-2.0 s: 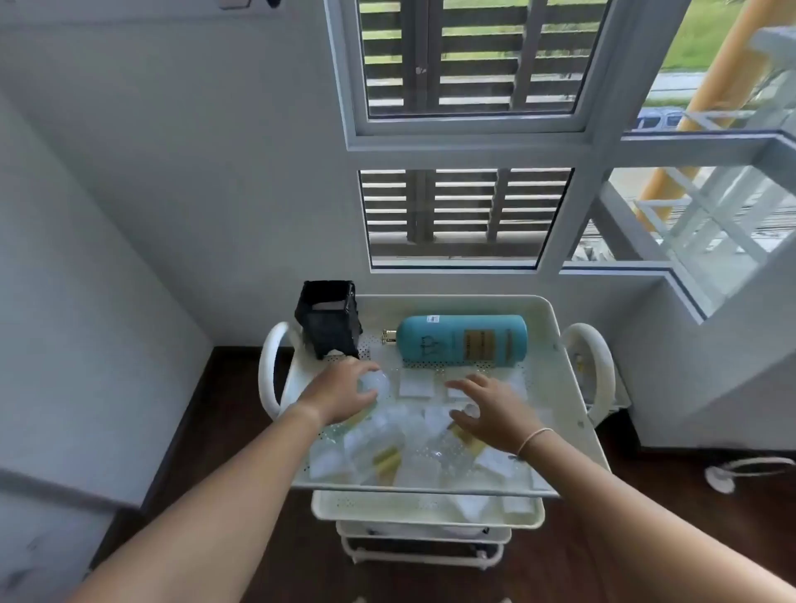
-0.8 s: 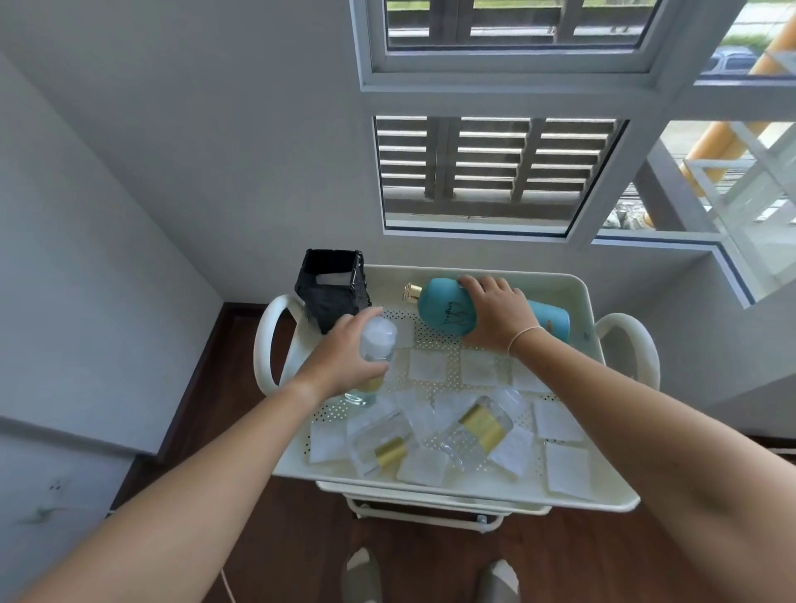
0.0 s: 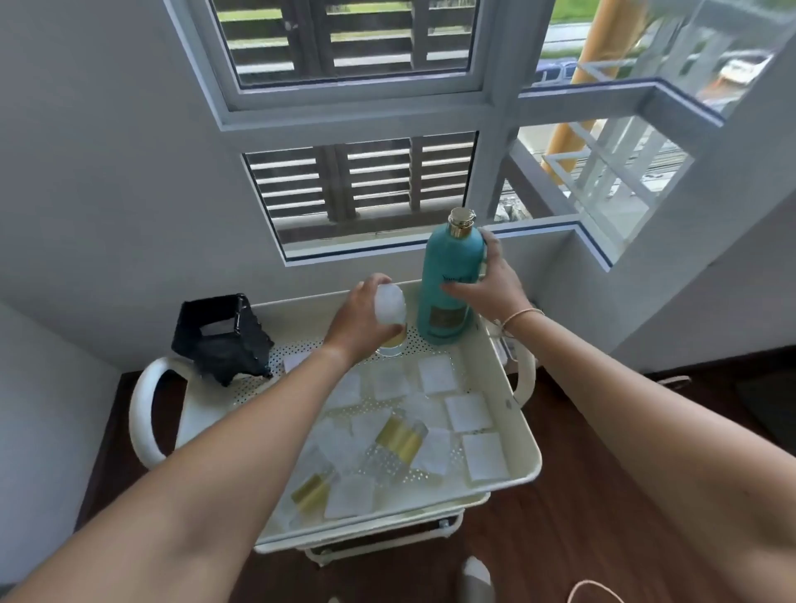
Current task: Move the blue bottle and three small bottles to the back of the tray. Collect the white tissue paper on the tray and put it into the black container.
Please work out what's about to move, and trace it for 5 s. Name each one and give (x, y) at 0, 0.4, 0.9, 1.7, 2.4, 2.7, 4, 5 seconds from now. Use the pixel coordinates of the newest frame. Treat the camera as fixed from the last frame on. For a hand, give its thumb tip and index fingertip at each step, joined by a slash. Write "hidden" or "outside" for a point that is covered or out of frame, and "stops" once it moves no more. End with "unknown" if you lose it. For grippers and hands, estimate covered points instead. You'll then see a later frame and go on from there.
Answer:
small greenish bottle with gold label: (391, 320) (405, 311) (400, 304) stops
small clear bottle with gold label: (313, 486) (313, 486) (313, 486) (315, 453) (322, 318) (326, 319) stops
small clear bottle with gold label: (399, 441) (399, 441) (399, 441) (394, 448) (364, 315) stops
white tissue square: (298, 364) (298, 364) (298, 364) (298, 364) (298, 364) (298, 364) (304, 367) (287, 399)
white tissue square: (345, 390) (345, 390) (345, 390) (345, 390) (345, 390) (345, 390) (341, 389) (391, 376)
left hand: (404, 325)/(389, 282) (415, 320)/(406, 278) (393, 332)/(382, 286) (332, 423)/(332, 393) (326, 318)/(324, 279) (323, 319)/(329, 281) (282, 369)/(288, 373) (270, 384)/(276, 376)
right hand: (443, 283)/(471, 230) (444, 285)/(471, 233) (446, 321)/(475, 268) (393, 412)/(414, 405) (353, 316)/(353, 280) (352, 320)/(349, 285) (353, 379)/(353, 370) (401, 364)/(400, 366)

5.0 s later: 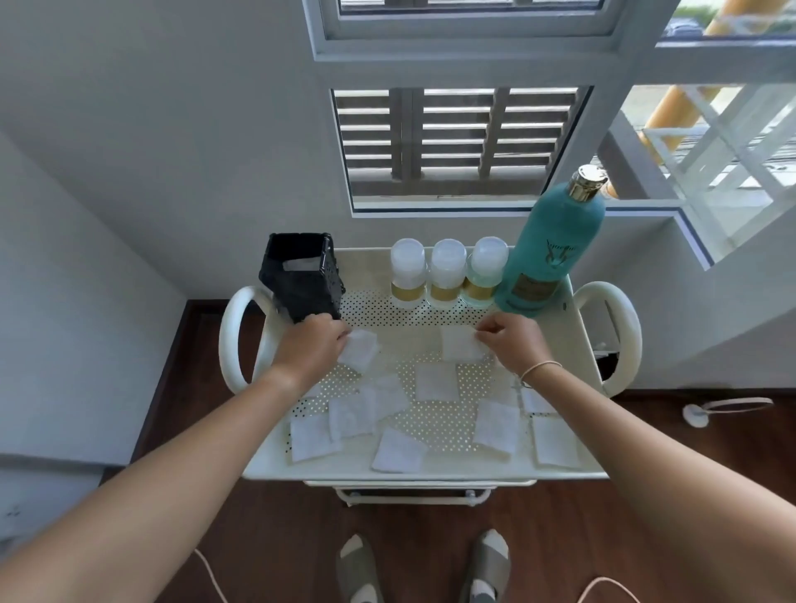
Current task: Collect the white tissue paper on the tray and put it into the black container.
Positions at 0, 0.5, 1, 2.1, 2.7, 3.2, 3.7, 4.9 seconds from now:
white tissue square: (357, 347) (359, 352) (357, 342) (305, 262) hidden hidden hidden hidden
white tissue square: (357, 353) (357, 355) (353, 349) (294, 262) hidden hidden hidden hidden
white tissue square: (461, 342) (460, 345) (456, 345) (404, 319) (292, 252) (298, 258) stops
white tissue square: (464, 346) (461, 348) (457, 347) (404, 321) (291, 254) hidden hidden hidden
white tissue square: (304, 381) (304, 381) (304, 381) (304, 381) (304, 381) (304, 381) (312, 383) (319, 429)
white tissue square: (386, 395) (386, 395) (386, 395) (386, 395) (386, 395) (386, 395) (366, 396) (379, 406)
left hand: (343, 330)/(348, 323) (342, 335)/(345, 335) (346, 324)/(345, 328) (299, 250)/(301, 249) (247, 306)/(258, 301) (302, 354)/(313, 350) (283, 373)/(297, 374) (308, 413)/(305, 411)
right hand: (476, 332)/(474, 334) (460, 343)/(462, 330) (460, 331)/(462, 331) (406, 307)/(409, 305) (294, 236)/(296, 235) (328, 248)/(329, 248) (352, 398)/(354, 386) (377, 385)/(375, 387)

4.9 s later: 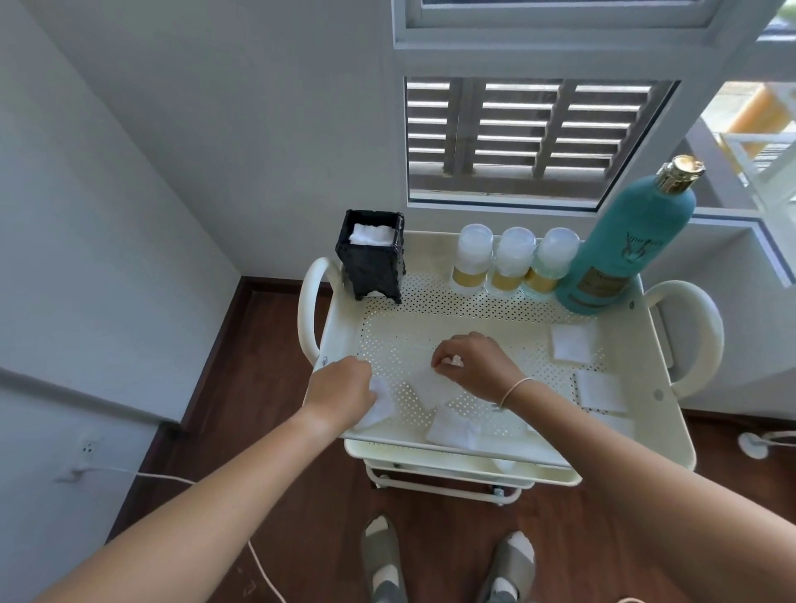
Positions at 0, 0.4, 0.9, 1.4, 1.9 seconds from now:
white tissue square: (374, 400) (376, 398) (364, 230) (381, 239) hidden
white tissue square: (372, 407) (374, 403) (364, 233) (381, 240) hidden
white tissue square: (435, 384) (428, 388) (447, 284) (441, 273) (371, 223)
white tissue square: (433, 390) (428, 391) (446, 284) (438, 268) (367, 219)
left hand: (367, 384)/(362, 382) (366, 377)/(361, 383) (363, 208)/(359, 204) (378, 228)/(373, 228) (331, 214)/(341, 202)
right hand: (435, 364)/(433, 366) (427, 375)/(427, 368) (450, 276)/(456, 272) (442, 264)/(448, 262) (372, 206)/(379, 208)

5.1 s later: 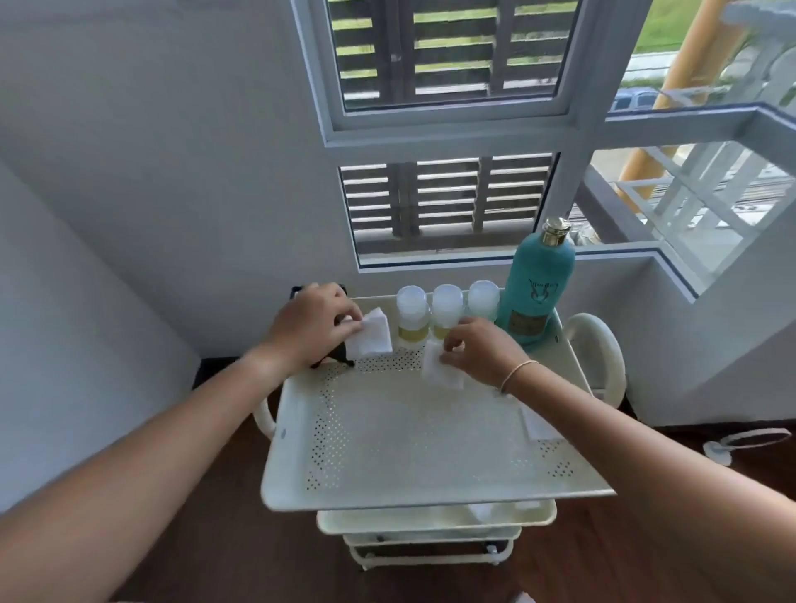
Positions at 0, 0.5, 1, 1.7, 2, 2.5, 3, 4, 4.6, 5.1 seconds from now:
white tissue square: (512, 382) (512, 382) (512, 382) (512, 382) (512, 382) (512, 382) (512, 382) (512, 382) (516, 381) (460, 360)
white tissue square: (442, 364) (390, 328) (350, 295) (309, 303) (314, 297) (322, 288) (307, 303) (314, 302) stops
white tissue square: (368, 336) (317, 299) (317, 305) hidden hidden hidden hidden hidden hidden hidden
white tissue square: (369, 338) (316, 301) (317, 307) hidden hidden hidden hidden hidden hidden hidden
white tissue square: (443, 367) (388, 329) (347, 296) (307, 305) (311, 299) (313, 298) (304, 306) hidden hidden hidden
white tissue square: (542, 421) (542, 421) (542, 421) (542, 421) (542, 421) (542, 421) (542, 421) (542, 421) (534, 418) (492, 394)
left hand: (363, 319)/(358, 320) (315, 279)/(312, 282) (312, 290)/(313, 292) (273, 304)/(281, 299) (279, 307)/(287, 302) (302, 318)/(304, 312) (272, 314)/(277, 309) (422, 334)/(425, 334) (508, 377)/(509, 363) (454, 345)/(452, 345)
right hand: (440, 349)/(443, 350) (391, 311)/(395, 314) (352, 281)/(355, 281) (321, 290)/(320, 294) (320, 281)/(321, 285) (328, 273)/(330, 276) (312, 289)/(314, 292) (500, 350)/(499, 348) (554, 415)/(548, 406) (501, 382)/(502, 383)

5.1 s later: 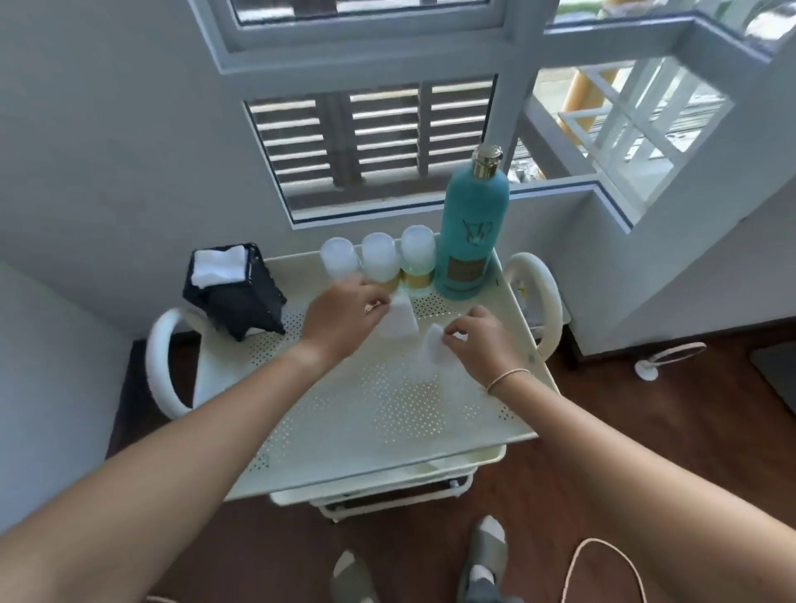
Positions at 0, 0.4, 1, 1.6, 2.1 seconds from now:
white tissue square: (397, 317) (212, 263) (222, 267) hidden hidden
white tissue square: (435, 348) (331, 287) (297, 268) (219, 257) (219, 269)
left hand: (389, 302)/(388, 301) (200, 243)/(206, 242) (215, 248)/(220, 252) (195, 266)/(197, 244) (208, 287)/(204, 252)
right hand: (443, 335)/(445, 336) (329, 264)/(334, 269) (295, 246)/(299, 247) (211, 225)/(218, 228) (219, 253)/(223, 258)

